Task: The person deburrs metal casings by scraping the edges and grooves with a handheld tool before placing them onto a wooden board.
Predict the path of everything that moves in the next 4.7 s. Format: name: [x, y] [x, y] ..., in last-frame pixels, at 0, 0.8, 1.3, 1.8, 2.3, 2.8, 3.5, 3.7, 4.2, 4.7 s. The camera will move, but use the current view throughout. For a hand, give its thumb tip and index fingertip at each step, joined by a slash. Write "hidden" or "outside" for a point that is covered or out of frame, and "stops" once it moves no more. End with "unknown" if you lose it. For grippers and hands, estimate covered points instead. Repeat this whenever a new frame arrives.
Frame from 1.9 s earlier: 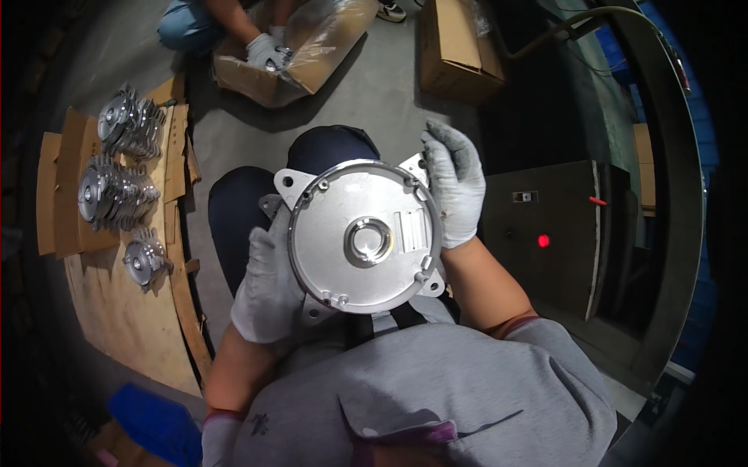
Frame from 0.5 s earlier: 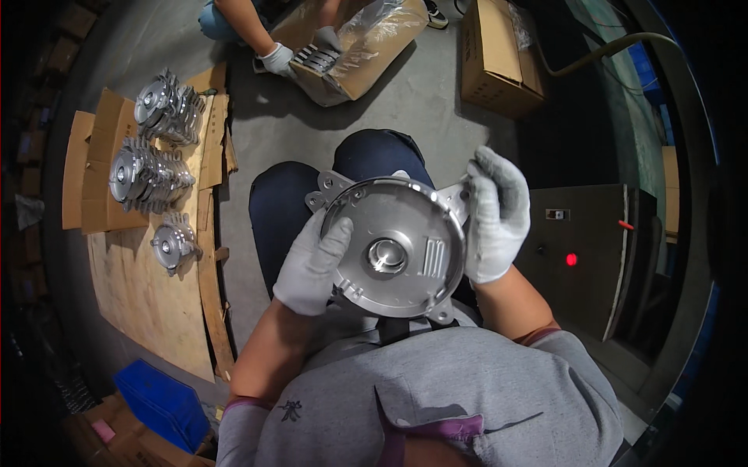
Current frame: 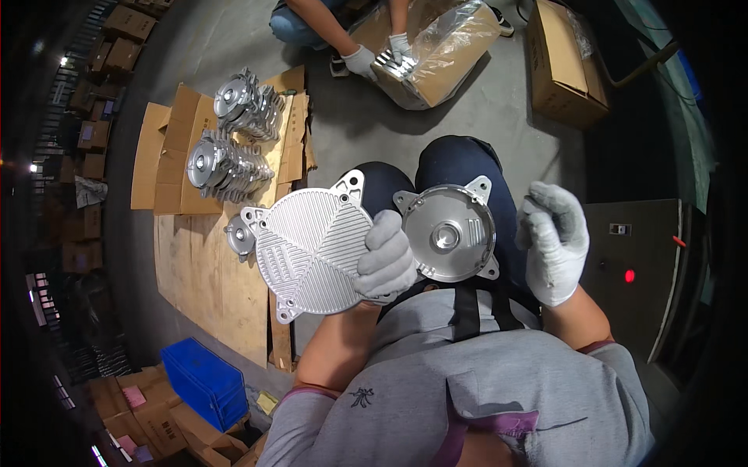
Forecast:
round ribbed metal casing: [316, 251] [385, 273] [390, 269] [396, 263] [404, 265] [380, 272] [386, 270] [379, 270] [409, 270] [418, 278]
red-handled metal file: [680, 242] [680, 242] [680, 242] [680, 242] [695, 241] [476, 251] [452, 280] [454, 280] [481, 245] [476, 248]
left hand: [349, 219]/[364, 242] [420, 257]/[434, 303] [414, 259]/[417, 305] [437, 268]/[425, 306] [425, 263]/[430, 302] [421, 252]/[482, 239] [423, 252]/[434, 290] [412, 258]/[451, 278] [435, 248]/[449, 300] [456, 264]/[442, 310]
right hand: [525, 218]/[529, 187] [461, 193]/[464, 183] [490, 201]/[473, 209] [634, 206]/[607, 199] [663, 219]/[646, 204] [502, 274]/[498, 276] [471, 305]/[462, 278] [478, 298]/[476, 283] [494, 245]/[494, 255] [488, 261]/[484, 268]

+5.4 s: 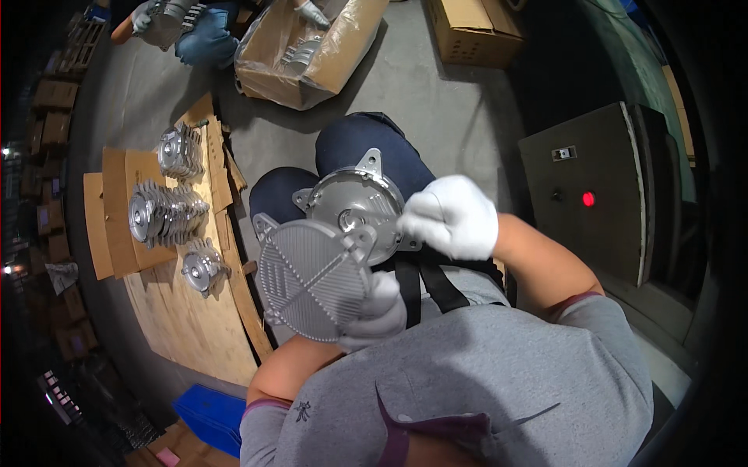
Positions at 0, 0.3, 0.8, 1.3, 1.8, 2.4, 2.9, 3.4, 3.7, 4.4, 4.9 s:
round ribbed metal casing: [312, 280] [312, 274] [313, 289] [321, 288] [323, 283] [302, 285] [286, 287] [283, 286] [287, 285] [298, 287] [278, 294]
red-handled metal file: [386, 224] [389, 231] [409, 232] [402, 242] hidden hidden hidden [641, 234] stops
left hand: [349, 264]/[357, 309] [337, 261]/[345, 305] [353, 273]/[357, 319] [368, 274]/[364, 315] [360, 271]/[369, 314] [341, 256]/[382, 287] [322, 255]/[364, 283] [329, 255]/[357, 269] [338, 241]/[355, 259] [325, 267]/[372, 296] [261, 240]/[296, 220]
right hand: [402, 226]/[408, 225] [420, 243]/[425, 246] [430, 237]/[444, 246] [429, 242]/[439, 247] [457, 182]/[456, 193] [667, 135]/[672, 143] [660, 142]/[664, 154] [668, 130]/[670, 133] [488, 238]/[496, 227] [370, 233]/[362, 223] [358, 248]/[357, 240]

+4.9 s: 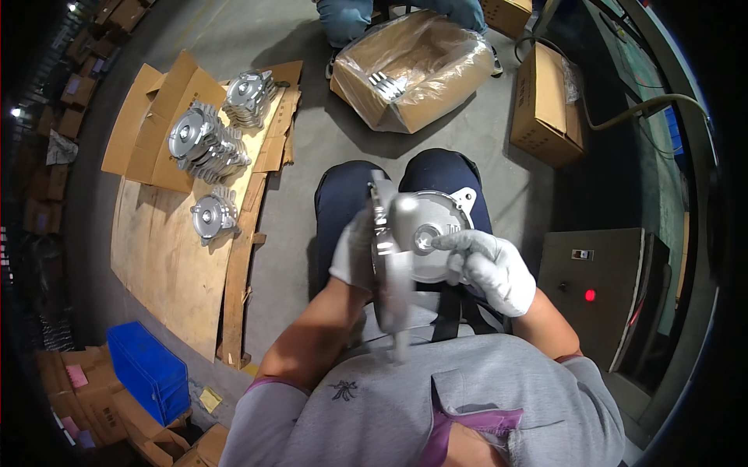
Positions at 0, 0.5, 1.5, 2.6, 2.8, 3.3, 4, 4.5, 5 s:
round ribbed metal casing: [390, 263] [435, 225] [258, 194] [213, 217] [215, 209] stops
round ribbed metal casing: [432, 233] [432, 233] [432, 233] [432, 233] [432, 233] [430, 231] [427, 239] [433, 243] [468, 240]
left hand: [354, 212]/[394, 211] [317, 214]/[385, 192] [246, 223]/[262, 235] [195, 247]/[200, 242] [207, 208]/[211, 203] [390, 213]/[376, 208] [368, 212]/[405, 211] [359, 214]/[392, 207] [274, 215]/[381, 213]
right hand: [462, 254]/[438, 250] [496, 212]/[457, 214] [460, 170]/[438, 191] [487, 173]/[467, 196] [500, 173]/[479, 190] [469, 232]/[484, 237] [459, 221]/[457, 229] [471, 213]/[462, 229] [505, 217]/[497, 204]

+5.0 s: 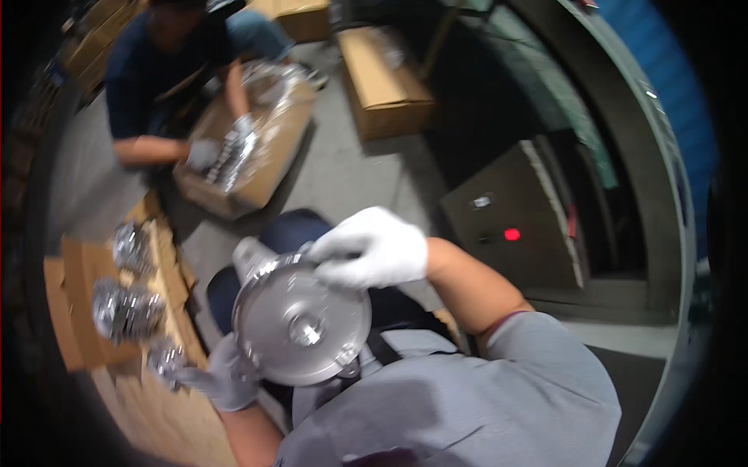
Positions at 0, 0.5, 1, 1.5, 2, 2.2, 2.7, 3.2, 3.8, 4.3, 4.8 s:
round ribbed metal casing: [302, 320] [337, 318] [313, 303] [308, 299] [304, 303] [311, 301] [310, 299] [307, 299] [302, 310] [293, 320] [242, 325]
red-handled metal file: [572, 222] [572, 222] [465, 253] [333, 281] [330, 283] [333, 283] [322, 276] [322, 278] [344, 220] [334, 219] [348, 279]
left hand: [171, 378]/[241, 325] [318, 321]/[317, 295] [274, 299]/[279, 288] [285, 310]/[282, 293] [270, 305]/[274, 281] [286, 281]/[271, 277] [292, 278]/[278, 276] [283, 276]/[277, 276] [256, 312]/[258, 304] [237, 322]/[252, 301] [202, 345]/[200, 315]
right hand: [325, 275]/[320, 260] [376, 300]/[371, 271] [576, 201]/[577, 194] [387, 306]/[344, 283] [385, 302]/[341, 282] [388, 309]/[343, 283] [379, 300]/[335, 276] [380, 291]/[336, 277] [367, 264]/[352, 223] [358, 263]/[350, 224] [335, 337]/[337, 331]

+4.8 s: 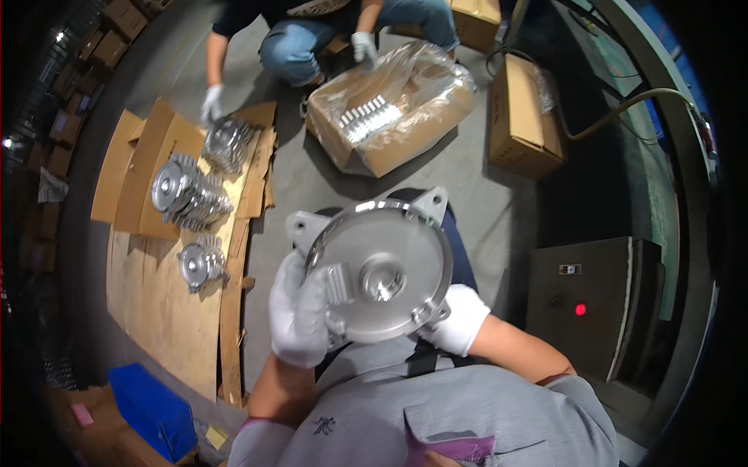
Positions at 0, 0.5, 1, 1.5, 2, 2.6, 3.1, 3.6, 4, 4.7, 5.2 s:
round ribbed metal casing: [378, 272] [376, 298] [388, 275] [388, 273] [392, 275] [370, 270] [362, 277] [360, 283] [302, 269] [419, 289] [421, 287]
red-handled metal file: [464, 275] [444, 327] [444, 327] [444, 327] [444, 327] hidden hidden hidden hidden [494, 261] [461, 238]
left hand: [315, 272]/[320, 241] [305, 302]/[310, 265] [276, 265]/[334, 236] [279, 268]/[343, 237] [320, 277]/[343, 242] [328, 261]/[325, 236] [319, 265]/[316, 246] [335, 281]/[317, 247] [275, 268]/[260, 240] [403, 278]/[401, 255] [404, 280]/[400, 258]
right hand: [413, 321]/[414, 317] [449, 298]/[431, 288] [442, 283]/[433, 294] [443, 280]/[433, 290] [444, 284]/[433, 284] [422, 300]/[417, 300] [416, 295]/[416, 305] [418, 304]/[415, 303] [408, 311]/[411, 307] [494, 259]/[491, 273] [465, 255]/[461, 268]

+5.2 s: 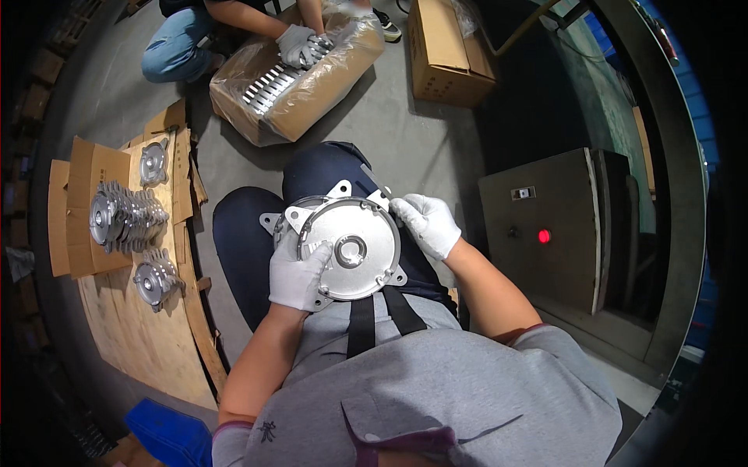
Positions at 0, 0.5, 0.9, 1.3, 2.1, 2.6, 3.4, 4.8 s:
round ribbed metal casing: [348, 249] [346, 253] [347, 255] [346, 248] [344, 252] [346, 251] [186, 289] [255, 339]
red-handled metal file: [379, 184] [400, 195] [416, 209] [376, 185] [413, 204] [393, 204] [311, 270] hidden
left hand: [327, 245]/[319, 222] [323, 246]/[315, 224] [324, 248]/[316, 224] [323, 244]/[316, 221] [321, 246]/[314, 223] [324, 244]/[316, 221] [204, 257]/[229, 261] [276, 318]/[324, 330]
right hand: [390, 203]/[392, 217] [403, 192]/[411, 213] [414, 206]/[421, 221] [392, 197]/[400, 215] [418, 205]/[422, 228] [405, 209]/[406, 234] [348, 280]/[353, 276] [318, 291]/[323, 269]

